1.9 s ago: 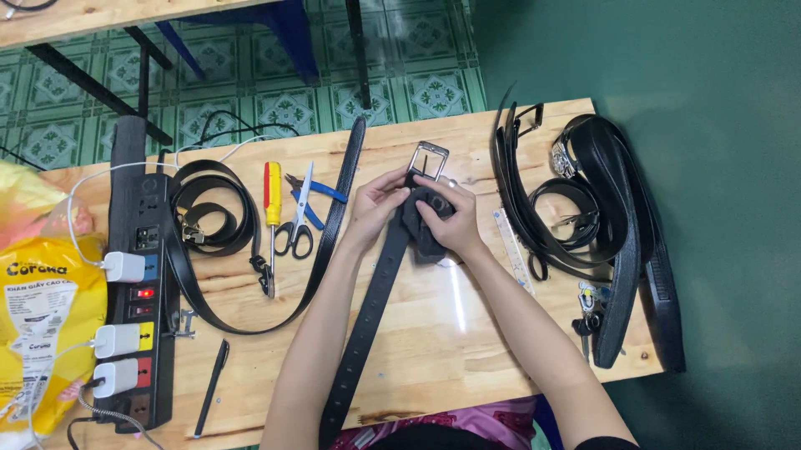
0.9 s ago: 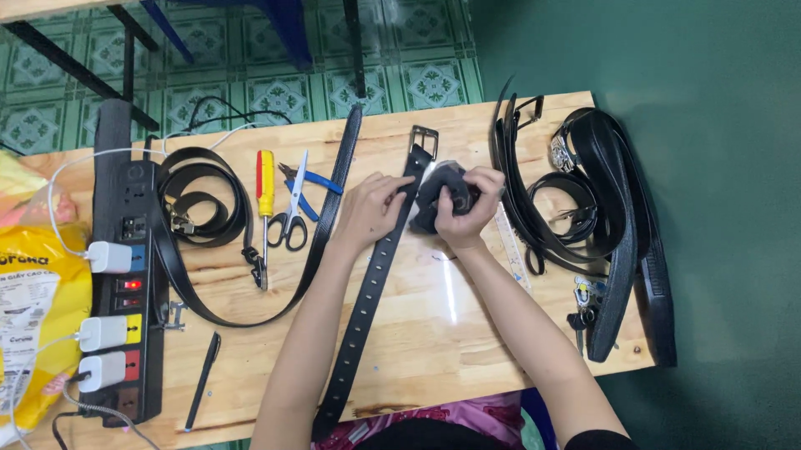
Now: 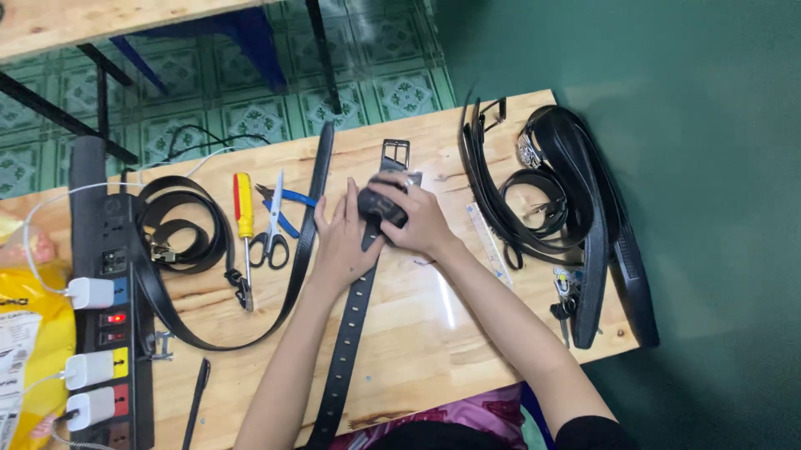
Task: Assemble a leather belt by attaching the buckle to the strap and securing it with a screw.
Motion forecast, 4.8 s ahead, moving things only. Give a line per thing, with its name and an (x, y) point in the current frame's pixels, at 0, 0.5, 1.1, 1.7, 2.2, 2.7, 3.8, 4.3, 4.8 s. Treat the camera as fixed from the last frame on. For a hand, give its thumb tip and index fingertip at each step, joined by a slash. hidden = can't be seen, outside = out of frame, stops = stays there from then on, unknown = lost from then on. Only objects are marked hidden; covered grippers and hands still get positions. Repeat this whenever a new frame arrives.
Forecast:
right hand: (380, 223)/(368, 187) (382, 221)/(371, 193) (379, 222)/(370, 192) (387, 209)/(383, 179) (383, 219)/(374, 191) (382, 219)/(376, 191) stops

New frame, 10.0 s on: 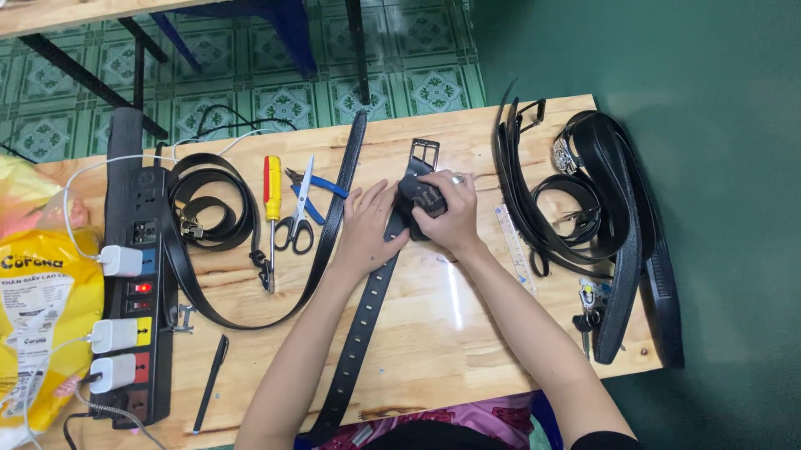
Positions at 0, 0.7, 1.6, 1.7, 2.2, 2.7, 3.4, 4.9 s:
dark grey bunched cloth: (422, 198) (414, 205) (410, 212) (414, 206) (414, 205) (415, 204) (417, 202) (413, 208)
right hand: (419, 203)/(418, 182) (415, 210)/(410, 187) stops

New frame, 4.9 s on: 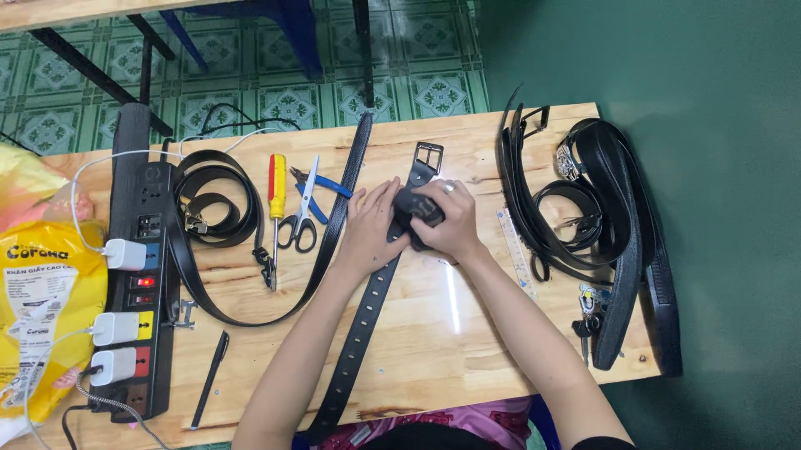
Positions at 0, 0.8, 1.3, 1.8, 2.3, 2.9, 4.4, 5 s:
dark grey bunched cloth: (417, 210) (420, 202) (428, 195) (419, 202) (425, 193) (402, 230) (404, 212) (413, 201)
left hand: (409, 236)/(399, 178) (410, 234)/(401, 178) (410, 234)/(400, 180) (410, 235)/(400, 180) (411, 234)/(401, 182) (402, 259)/(386, 211) (406, 256)/(389, 215) (406, 254)/(390, 216)
right hand: (414, 212)/(414, 191) (418, 206)/(416, 184) (424, 200)/(425, 178) (418, 206)/(415, 185) (422, 197)/(424, 176) (398, 233)/(393, 214) (407, 227)/(400, 185) (412, 216)/(410, 183)

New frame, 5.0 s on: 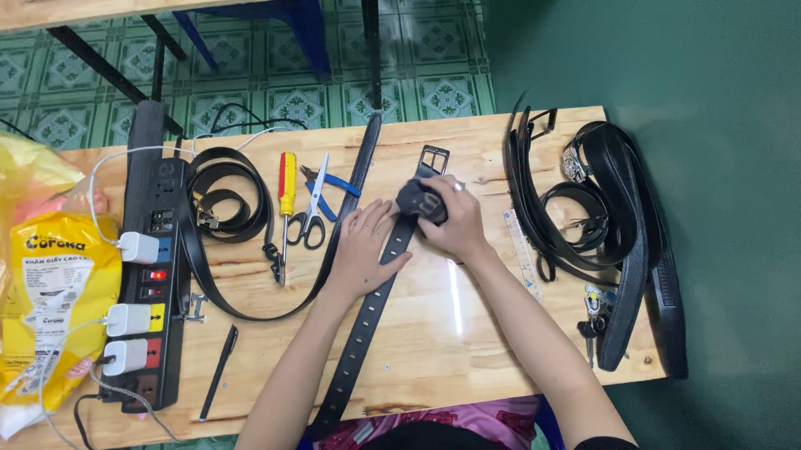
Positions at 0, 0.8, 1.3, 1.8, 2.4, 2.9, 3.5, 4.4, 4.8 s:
dark grey bunched cloth: (422, 202) (414, 212) (413, 213) (414, 218) (413, 217) (412, 217) (413, 217) (411, 224) (414, 214)
right hand: (421, 217)/(419, 184) (416, 222)/(409, 194) (416, 226)/(409, 192) (419, 225)/(410, 199) (419, 222)/(410, 198) (417, 222)/(410, 201) (418, 223)/(410, 200) (415, 231)/(405, 208) (417, 223)/(408, 202)

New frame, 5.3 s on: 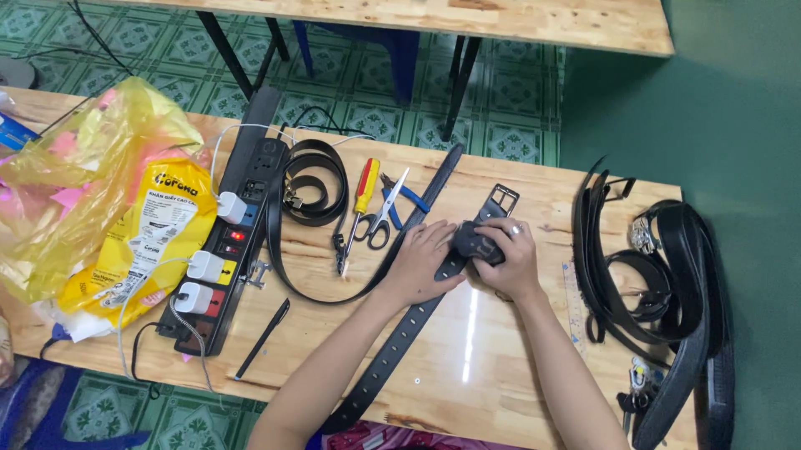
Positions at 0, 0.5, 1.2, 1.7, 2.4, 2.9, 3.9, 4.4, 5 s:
dark grey bunched cloth: (477, 244) (471, 254) (490, 231) (486, 233) (476, 239) (484, 240) (481, 233) (485, 232) (487, 232)
left hand: (467, 280)/(456, 245) (465, 280)/(457, 241) (467, 279)/(459, 240) (467, 278)/(459, 242) (466, 278)/(460, 241) (466, 279)/(457, 243) (457, 284)/(456, 258) (455, 275)/(455, 263) (450, 287)/(446, 262)
right hand: (477, 253)/(475, 233) (472, 259)/(468, 238) (488, 242)/(489, 221) (485, 245)/(486, 224) (478, 249)/(480, 228) (480, 252)/(491, 215) (478, 241)/(489, 219) (481, 240)/(495, 220) (480, 240)/(495, 221)

